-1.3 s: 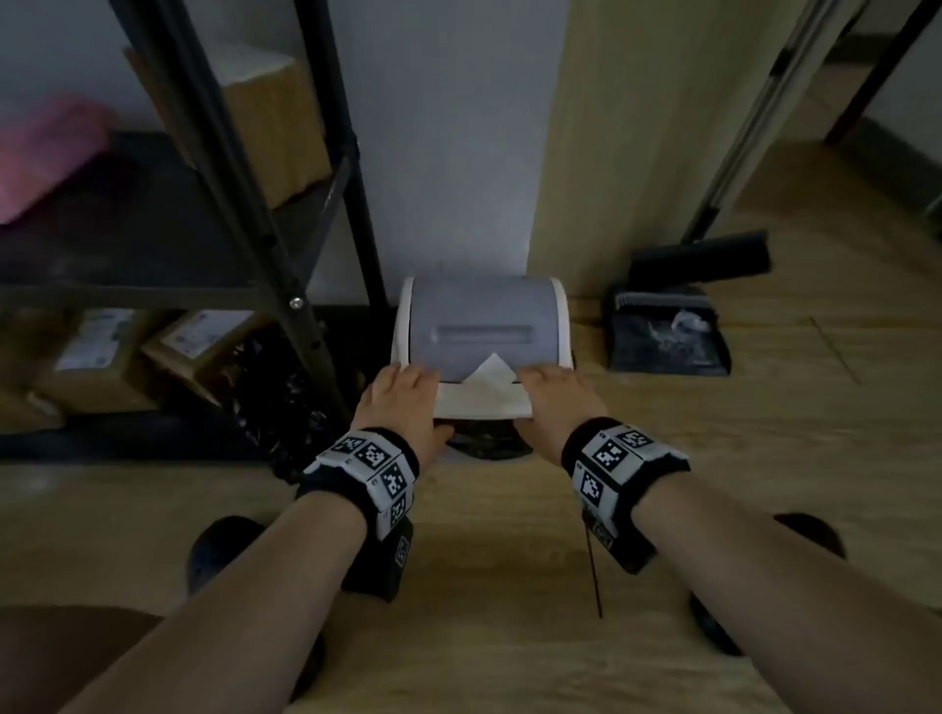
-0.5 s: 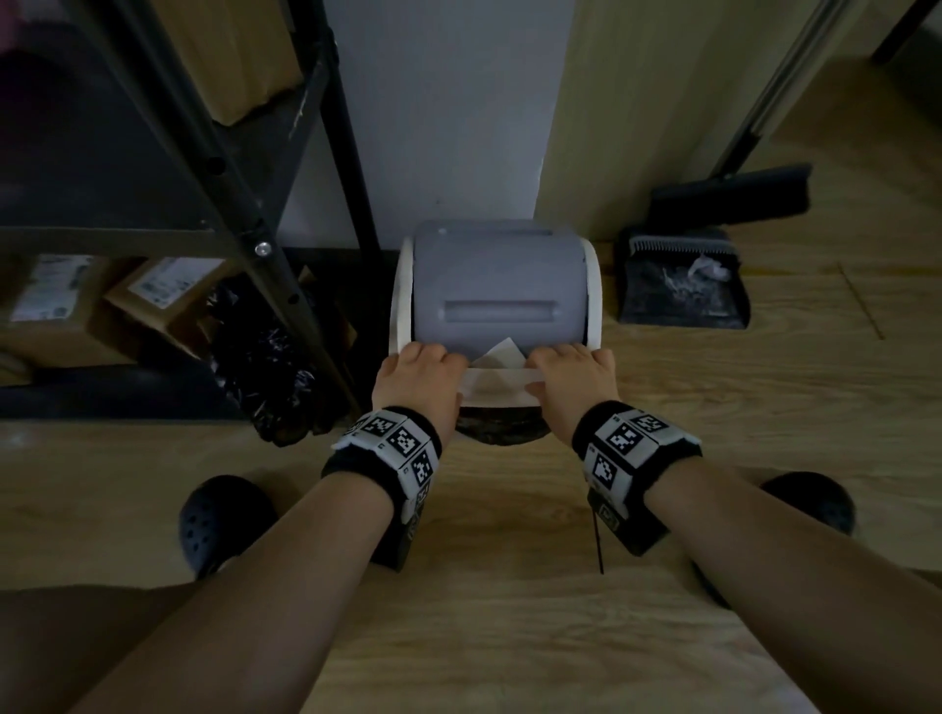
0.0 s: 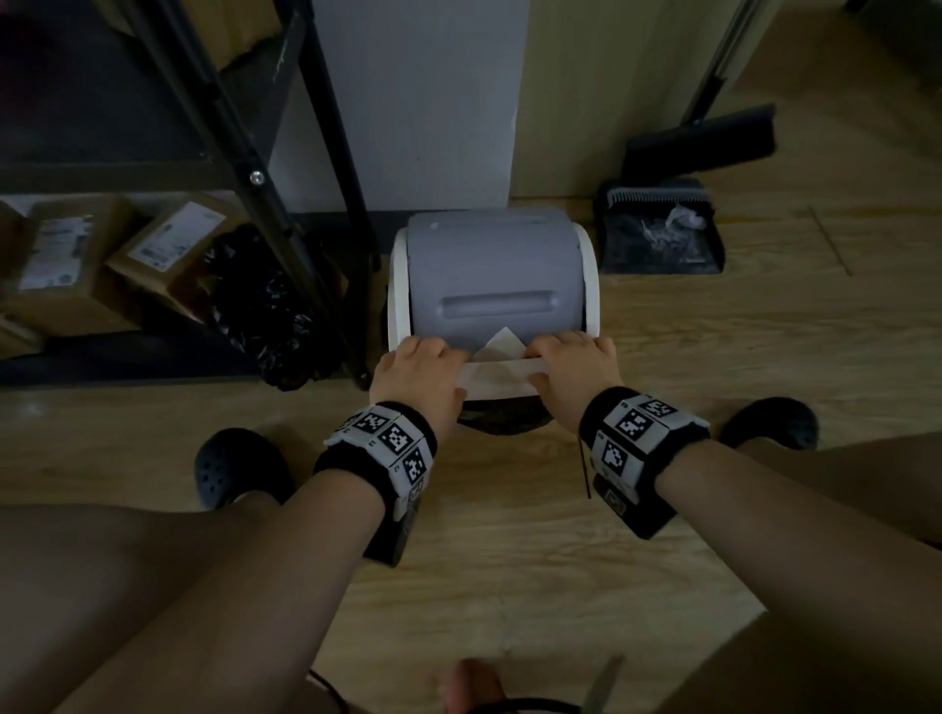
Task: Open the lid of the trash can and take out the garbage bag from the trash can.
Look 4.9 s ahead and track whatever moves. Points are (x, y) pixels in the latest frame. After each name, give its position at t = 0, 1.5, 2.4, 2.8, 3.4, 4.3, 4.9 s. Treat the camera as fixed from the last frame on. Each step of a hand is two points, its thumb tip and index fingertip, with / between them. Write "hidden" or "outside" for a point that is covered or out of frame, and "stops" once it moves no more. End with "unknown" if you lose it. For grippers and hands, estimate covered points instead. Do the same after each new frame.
gray swing lid with white frame: (495, 299) (494, 299) (494, 291) (499, 278) (581, 265) (736, 388) (668, 414)
gray plastic trash can: (502, 418) (498, 416) (472, 416) (462, 414) (493, 325) stops
filled black garbage bag: (502, 415) (477, 399) stops
left hand: (465, 379)/(466, 347) (448, 352)/(389, 286) (440, 390)/(364, 313) (435, 393)/(369, 318) (502, 369)/(451, 288) (594, 410)/(601, 354) (578, 424)/(586, 371)
right hand: (529, 369)/(526, 352) (555, 332)/(603, 277) (478, 379)/(478, 355) (478, 358)/(481, 351) (553, 349)/(551, 341) (691, 436)/(691, 416) (642, 459)/(633, 451)

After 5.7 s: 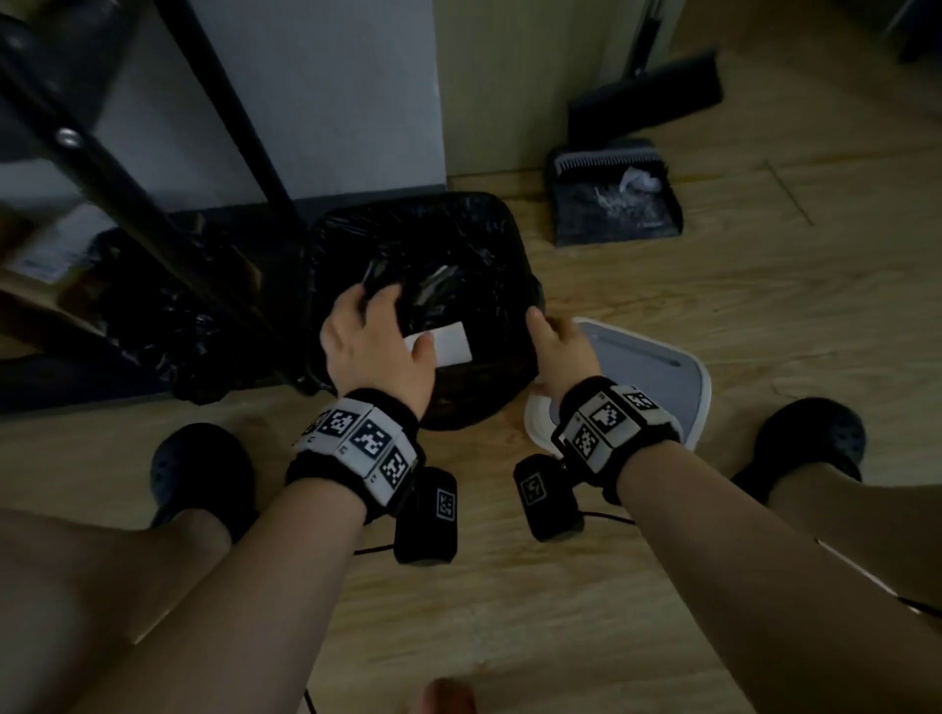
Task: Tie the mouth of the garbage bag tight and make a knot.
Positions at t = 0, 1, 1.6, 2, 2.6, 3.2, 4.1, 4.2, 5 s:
gray plastic trash can: (427, 317) (443, 376) (446, 406) (443, 417) stops
filled black garbage bag: (427, 302) (402, 383) (396, 449) (321, 511) (322, 449) (338, 359) (316, 493) (326, 512) (439, 351)
left hand: (423, 330)/(390, 284) (346, 419)/(312, 401) (348, 428)/(321, 421) unknown
right hand: (521, 304)/(530, 325) (524, 395)/(541, 418) (536, 397)/(549, 410) (497, 360)/(477, 318) (453, 348)/(453, 279) (415, 316)/(408, 238) (518, 242)/(496, 195) (531, 228)/(517, 173) (522, 266)/(544, 254)

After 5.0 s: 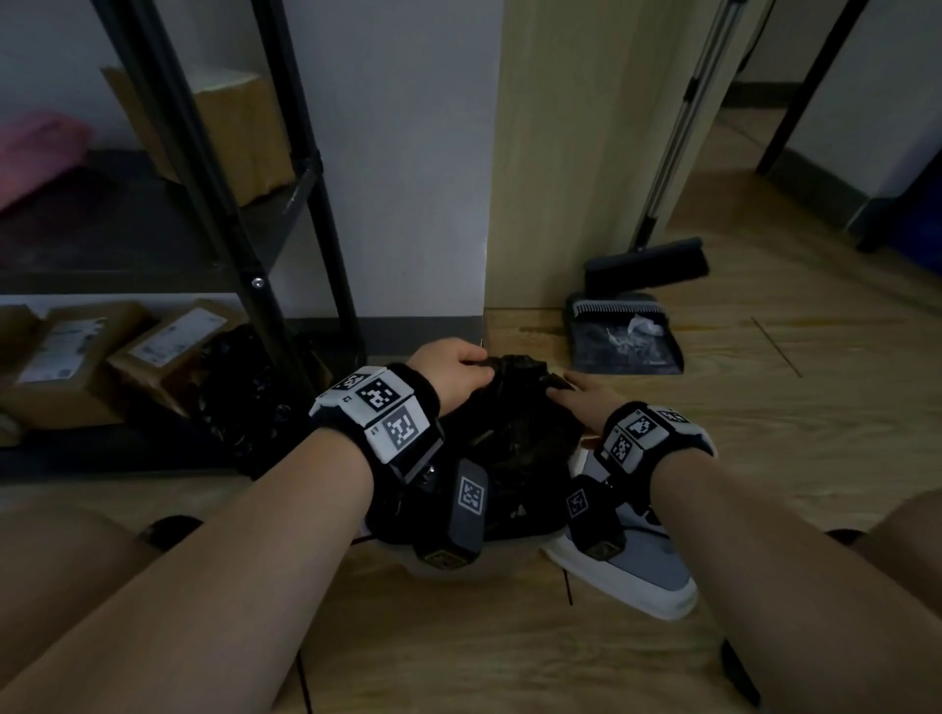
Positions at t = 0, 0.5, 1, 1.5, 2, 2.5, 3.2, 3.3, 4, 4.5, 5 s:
filled black garbage bag: (500, 446) (498, 440) (492, 444) (480, 443) (478, 439) (471, 441) (473, 454) (476, 452) (472, 437) (478, 465) (466, 466)
left hand: (493, 371)/(486, 353) (469, 359)/(475, 338) (481, 317)/(489, 283) (453, 270)/(479, 245) (486, 239)/(510, 213) (472, 281)/(469, 279) (472, 327)/(476, 325) (479, 325)/(481, 338) (437, 299)/(435, 304) (407, 360)/(418, 371) (367, 399)/(364, 410)
right hand: (545, 389)/(562, 380) (536, 347)/(542, 319) (547, 411)/(564, 404) (522, 296)/(520, 283) (482, 281)/(486, 306) (487, 267)/(483, 293) (478, 334)/(487, 342) (497, 335)/(503, 332) (519, 324)/(553, 339) (579, 388)/(604, 399) (587, 416)/(601, 424)

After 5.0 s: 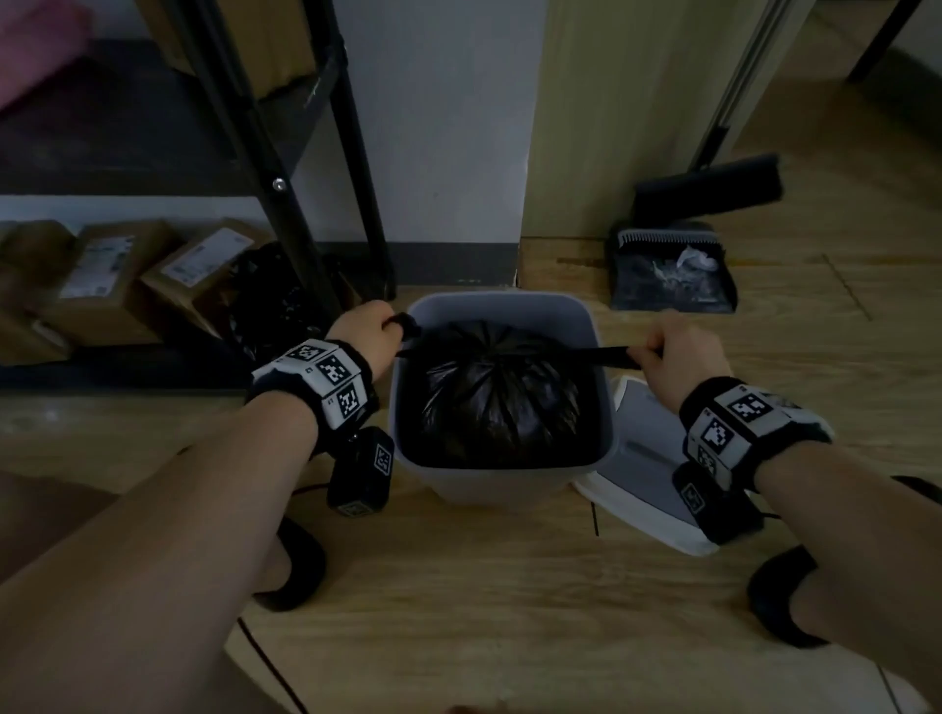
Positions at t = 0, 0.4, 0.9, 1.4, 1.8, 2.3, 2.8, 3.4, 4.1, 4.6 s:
filled black garbage bag: (500, 395) (500, 396) (500, 404) (491, 406) (491, 407) (493, 415) (506, 420) (502, 413) (506, 411) (484, 407)
left hand: (399, 320)/(395, 333) (451, 354)/(436, 356) (441, 354)/(424, 361) (483, 292)/(486, 290) (466, 332)/(478, 261) (484, 308)/(479, 325) (500, 355)/(502, 358) (495, 347)/(504, 337) (456, 359)/(457, 375) (463, 454)/(429, 355)
right hand: (635, 347)/(651, 356) (545, 345)/(557, 378) (558, 366)/(577, 390) (483, 335)/(478, 324) (481, 327)/(484, 343) (503, 326)/(499, 345) (515, 366)/(524, 358) (510, 346)/(519, 327) (544, 365)/(562, 377) (470, 398)/(480, 331)

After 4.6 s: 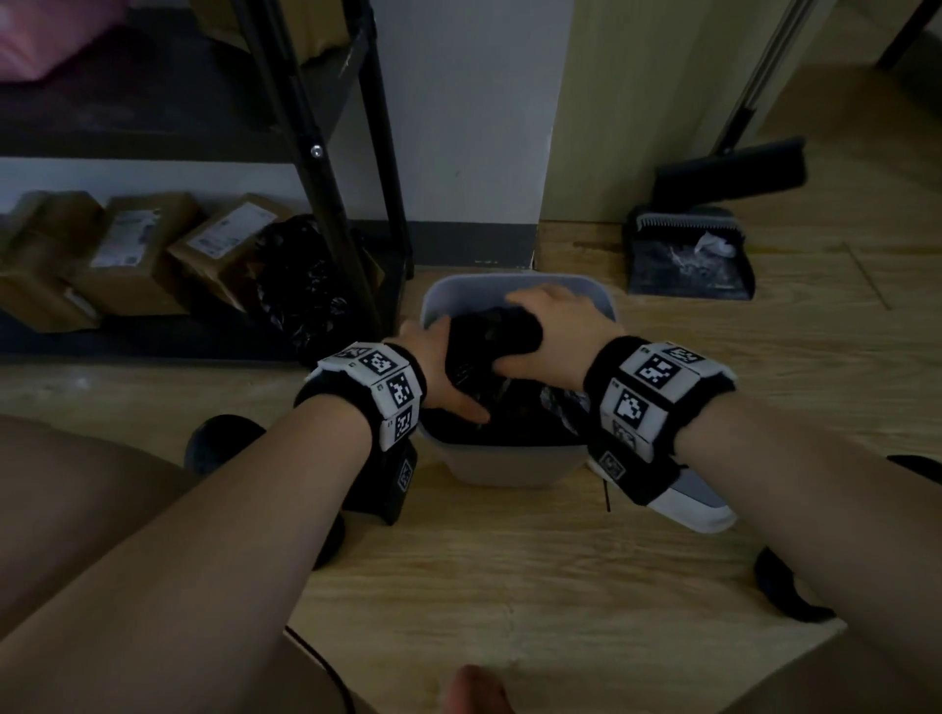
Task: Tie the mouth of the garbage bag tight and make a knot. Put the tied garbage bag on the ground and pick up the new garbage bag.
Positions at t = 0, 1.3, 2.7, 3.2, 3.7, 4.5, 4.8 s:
gray plastic trash can: (518, 402) (514, 422) (531, 394) stops
filled black garbage bag: (508, 377) (517, 350) (708, 193) (773, 267) (712, 260) (708, 249) (719, 247)
left hand: (487, 421)/(454, 327) (497, 441)/(437, 341) (663, 284)/(620, 173) (713, 229)/(700, 207) (711, 229)/(699, 213) (721, 182)/(712, 173) (723, 136)/(706, 132)
right hand: (496, 366)/(505, 303) (552, 286)/(550, 276) (902, 57)/(874, 45) (901, 139)/(898, 148) (777, 186)/(771, 202) (750, 179)/(781, 158) (773, 120)/(791, 106)

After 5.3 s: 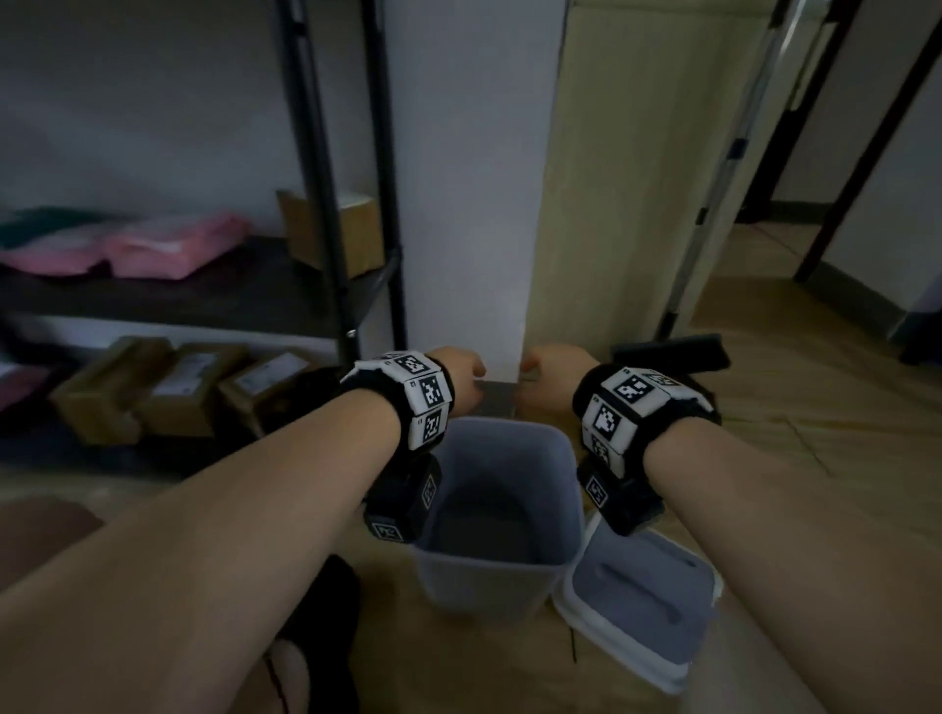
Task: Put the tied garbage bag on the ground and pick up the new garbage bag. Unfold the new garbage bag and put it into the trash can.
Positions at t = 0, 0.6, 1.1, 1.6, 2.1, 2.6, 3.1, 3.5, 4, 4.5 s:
empty crumpled black garbage bag: (325, 415) (325, 415) (322, 401) (309, 377) (435, 390) (505, 401) (476, 463) (511, 416) (525, 404) (505, 399)
left hand: (481, 389)/(482, 370) (327, 465)/(312, 449) (342, 432)/(332, 435) (330, 403)/(312, 392) (467, 464)/(477, 438) (474, 439)/(495, 382) (442, 399)/(449, 403) (464, 391)/(449, 360) (480, 439)/(469, 434) (450, 421)/(440, 393)
right hand: (513, 391)/(522, 364) (365, 478)/(378, 470) (351, 470)/(362, 466) (364, 443)/(376, 444) (469, 380)/(488, 391) (613, 408)/(608, 406) (471, 436)/(509, 389) (546, 400)/(548, 417) (558, 361)/(561, 389) (579, 386)/(589, 379)

